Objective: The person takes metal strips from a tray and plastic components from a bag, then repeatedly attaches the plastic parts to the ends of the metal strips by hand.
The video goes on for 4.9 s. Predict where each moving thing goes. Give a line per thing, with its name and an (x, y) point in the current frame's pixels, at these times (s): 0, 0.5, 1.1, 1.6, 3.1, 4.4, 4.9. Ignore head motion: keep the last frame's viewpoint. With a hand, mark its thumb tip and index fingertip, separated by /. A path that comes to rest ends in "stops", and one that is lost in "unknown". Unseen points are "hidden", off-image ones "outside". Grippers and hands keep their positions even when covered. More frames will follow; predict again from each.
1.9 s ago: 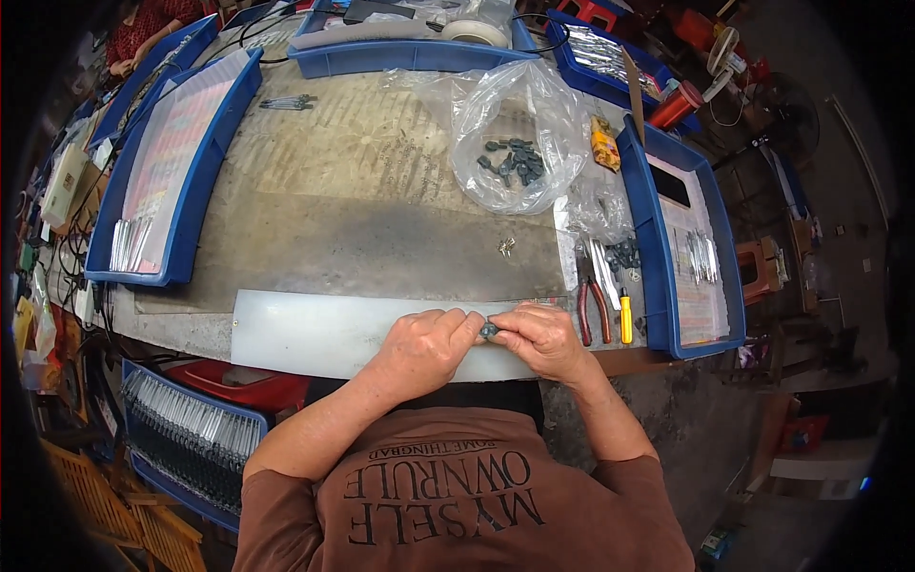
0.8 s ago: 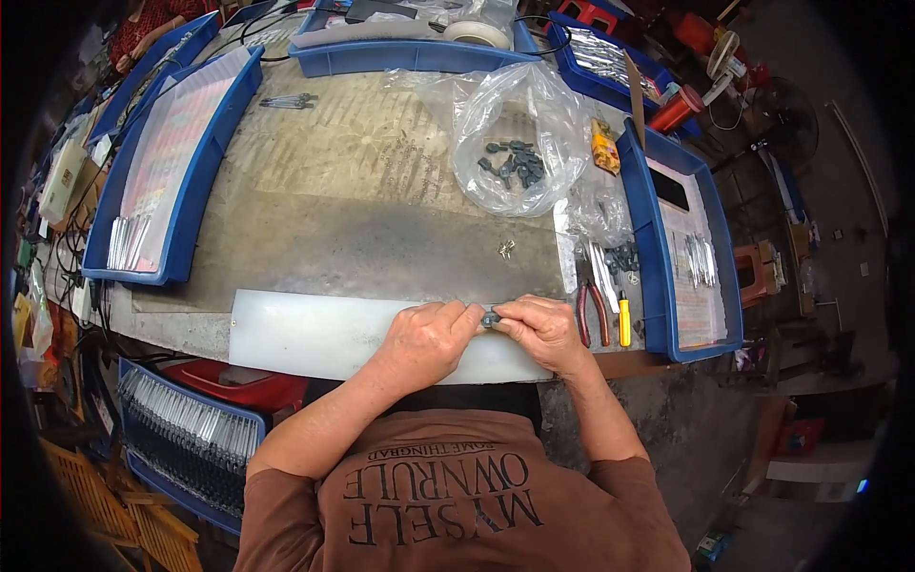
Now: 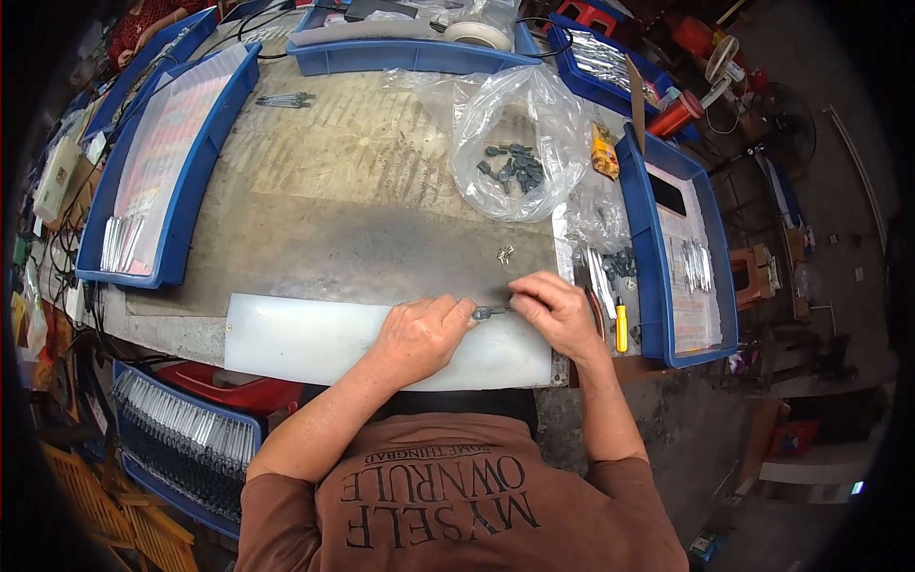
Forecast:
right hand: (518, 298)/(517, 283) (496, 321)/(495, 307) (497, 319)/(494, 307) (501, 317)/(498, 300) (515, 281)/(515, 283) (498, 322)/(493, 314) (506, 301)/(507, 291)

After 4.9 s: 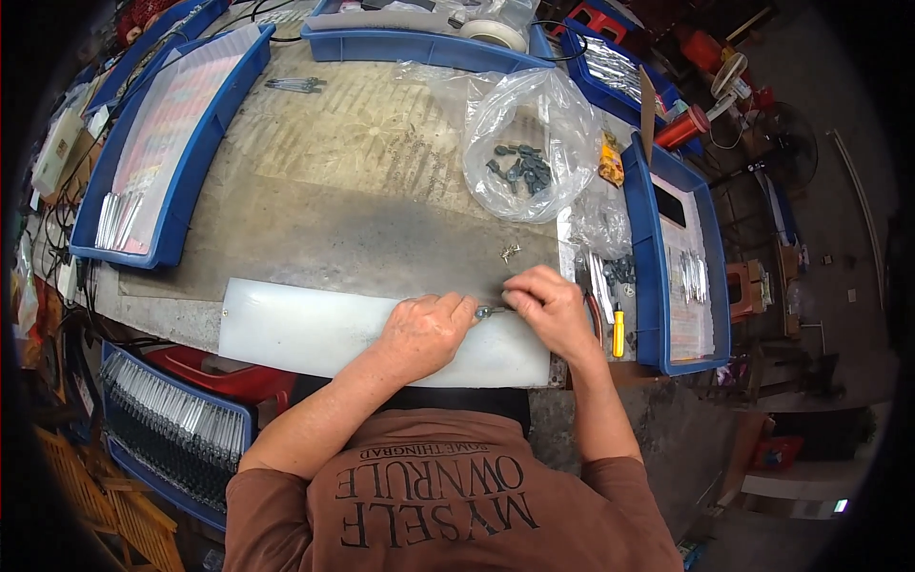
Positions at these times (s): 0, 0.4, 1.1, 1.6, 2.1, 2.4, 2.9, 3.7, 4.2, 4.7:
dark plastic head piece: (483, 312) (485, 311) (485, 312) (484, 312) (482, 314) (481, 312) (483, 310) (425, 252) (303, 124) (312, 102)
pair of metal strips: hidden hidden hidden hidden hidden hidden hidden (412, 252) (292, 123) (295, 99)
left hand: (471, 322)/(463, 314) (471, 324)/(464, 312) (472, 323)/(467, 309) (471, 325)/(466, 311) (465, 322)/(460, 318) (460, 322)/(459, 318) (474, 322)/(461, 314) (419, 263)/(412, 250) (294, 134)/(291, 126) (295, 110)/(298, 107)
right hand: (508, 300)/(509, 291) (525, 259)/(526, 254) (528, 257)/(530, 254) (516, 297)/(518, 296) (496, 316)/(500, 314) (495, 316)/(500, 312) (500, 302)/(502, 297) (490, 306)/(496, 287) (480, 319)/(483, 300) (482, 322)/(486, 304)

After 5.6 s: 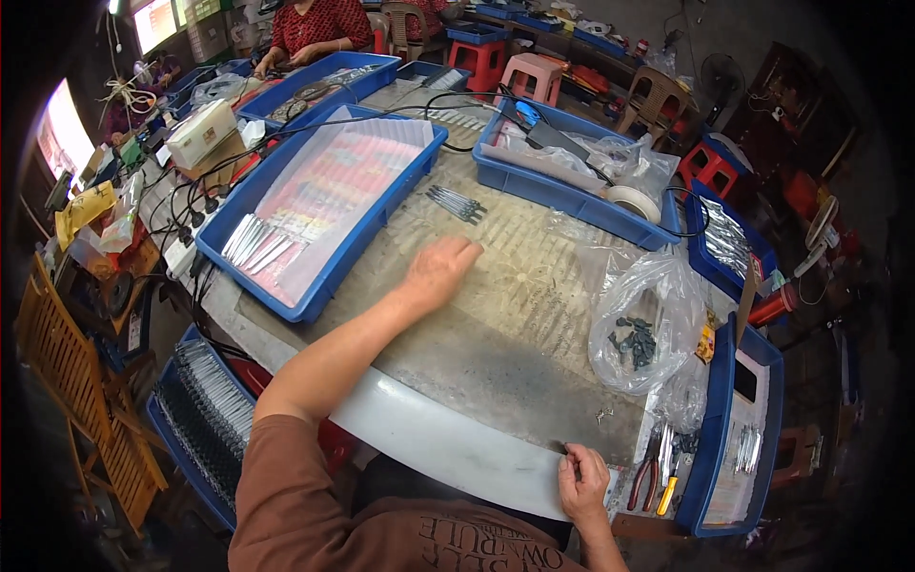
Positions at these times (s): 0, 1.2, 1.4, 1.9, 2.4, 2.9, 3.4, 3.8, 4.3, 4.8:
silver metal strip: hidden hidden (305, 243) (399, 264) (546, 400) (540, 420) (528, 416) (523, 418) (527, 435) (582, 468)
silver metal strip: hidden hidden hidden hidden hidden hidden (723, 429) (723, 432) (737, 434) (602, 471)
left hand: (466, 264)/(475, 251) (292, 261)/(290, 264) (294, 254)/(289, 256) (404, 279)/(404, 265) (556, 404)/(546, 404) (548, 414)/(545, 408) (534, 403)/(529, 398) (530, 406)/(528, 402) (534, 419)/(527, 417) (588, 462)/(595, 453)
right hand: (565, 460)/(569, 449) (577, 452)/(578, 443) (576, 451)/(577, 443) (571, 454)/(573, 446) (552, 446)/(550, 441) (630, 458)/(636, 449) (718, 443)/(720, 447) (716, 449)/(718, 448) (729, 446)/(730, 446) (601, 491)/(606, 482)

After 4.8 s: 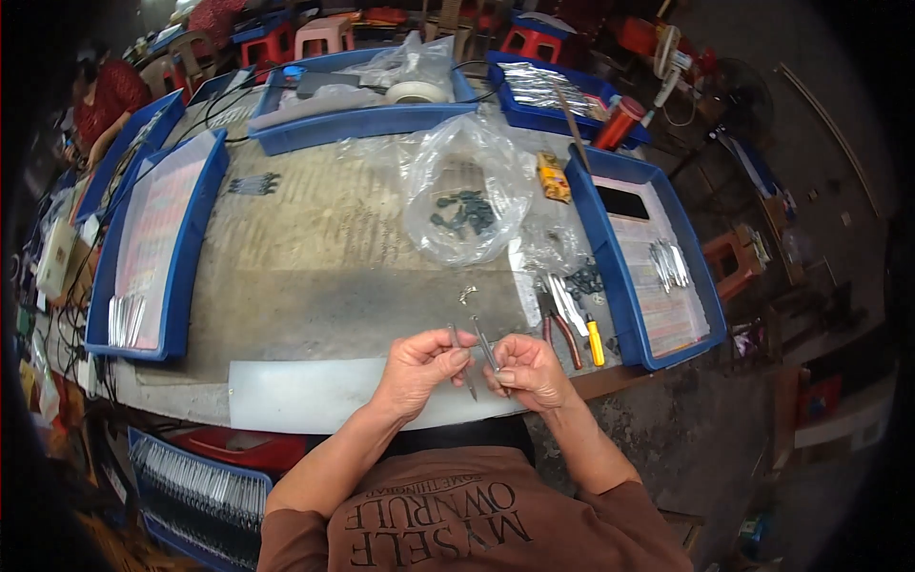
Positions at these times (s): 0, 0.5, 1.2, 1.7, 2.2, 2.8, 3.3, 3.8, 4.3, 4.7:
silver metal strip: (462, 359) (446, 372) (443, 365) (444, 365) (443, 367) (443, 366) (455, 380) (448, 340) (438, 328) (439, 329)
silver metal strip: (488, 352) (458, 369) (450, 364) (451, 364) (450, 366) (448, 365) (458, 380) (451, 343) (442, 329) (442, 331)
left hand: (462, 350)/(468, 338) (448, 359)/(454, 351) (445, 360)/(450, 361) (447, 362)/(452, 361) (449, 362)/(455, 364) (449, 361)/(453, 371) (460, 394)/(448, 394) (456, 348)/(449, 329) (436, 336)/(428, 329) (438, 338)/(428, 329)
right hand: (499, 372)/(501, 362) (471, 389)/(471, 378) (458, 381)/(463, 377) (458, 377)/(460, 377) (454, 378)/(455, 380) (453, 378)/(452, 383) (458, 379)/(464, 372) (454, 327)/(460, 335) (472, 220)/(478, 214) (463, 229)/(468, 219)

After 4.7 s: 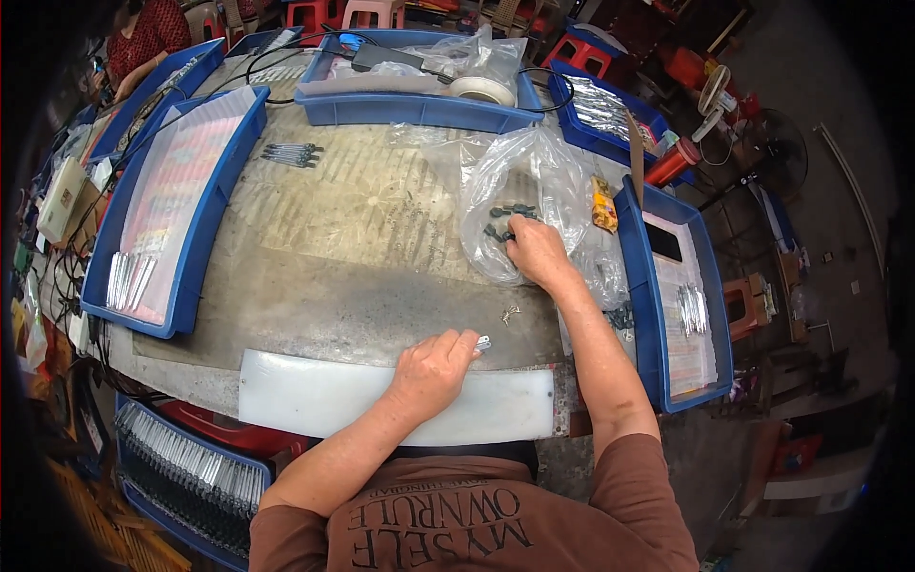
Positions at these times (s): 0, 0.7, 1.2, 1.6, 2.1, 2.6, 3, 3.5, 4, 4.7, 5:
silver metal strip: (480, 345) (481, 345) (482, 346) (488, 359) (489, 379) (489, 398) (486, 396) hidden hidden hidden hidden
silver metal strip: (483, 347) (484, 348) (485, 349) (491, 362) (491, 381) (490, 401) (487, 398) hidden hidden hidden hidden
dark plastic head piece: hidden (513, 233) (527, 279) (523, 346) (511, 376) (503, 398) (498, 393) (495, 398) (494, 395) (493, 385) (492, 381)
right hand: (511, 240)/(517, 232) (514, 240)/(516, 230) (525, 292)/(524, 274) (520, 356)/(521, 334) (515, 387)/(513, 366) (511, 402)/(505, 383) (506, 401)/(504, 381) (498, 405)/(496, 389) (499, 403)/(495, 387) (497, 391)/(495, 375) (498, 388)/(495, 373)

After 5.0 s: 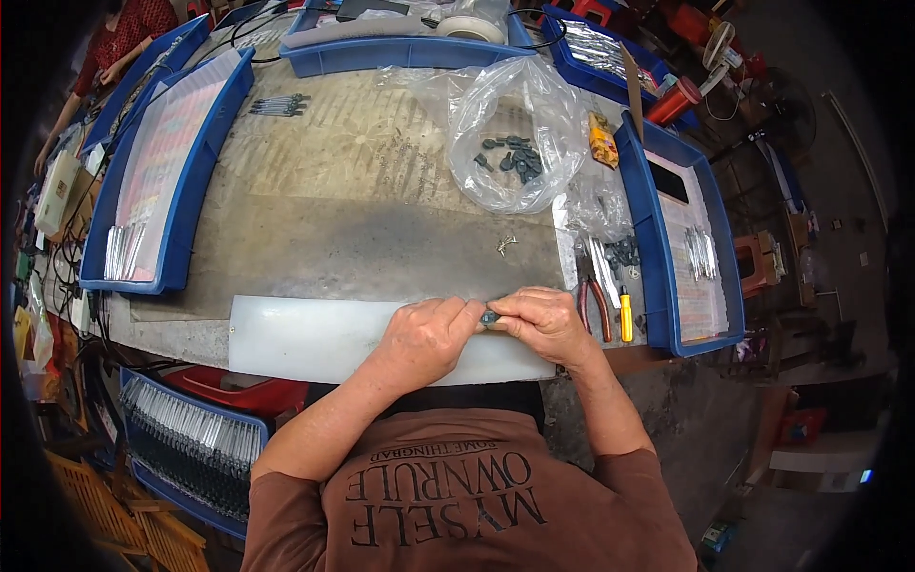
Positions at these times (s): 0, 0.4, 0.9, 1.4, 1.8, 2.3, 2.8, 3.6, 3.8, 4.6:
right hand: (496, 324)/(493, 308) (496, 320)/(494, 302) (495, 316)/(491, 300) (528, 261)/(527, 249) (526, 238)/(528, 235) (525, 242)/(526, 240) (522, 234)/(525, 236) (494, 303)/(494, 297) (491, 302)/(492, 298) (499, 316)/(495, 307)

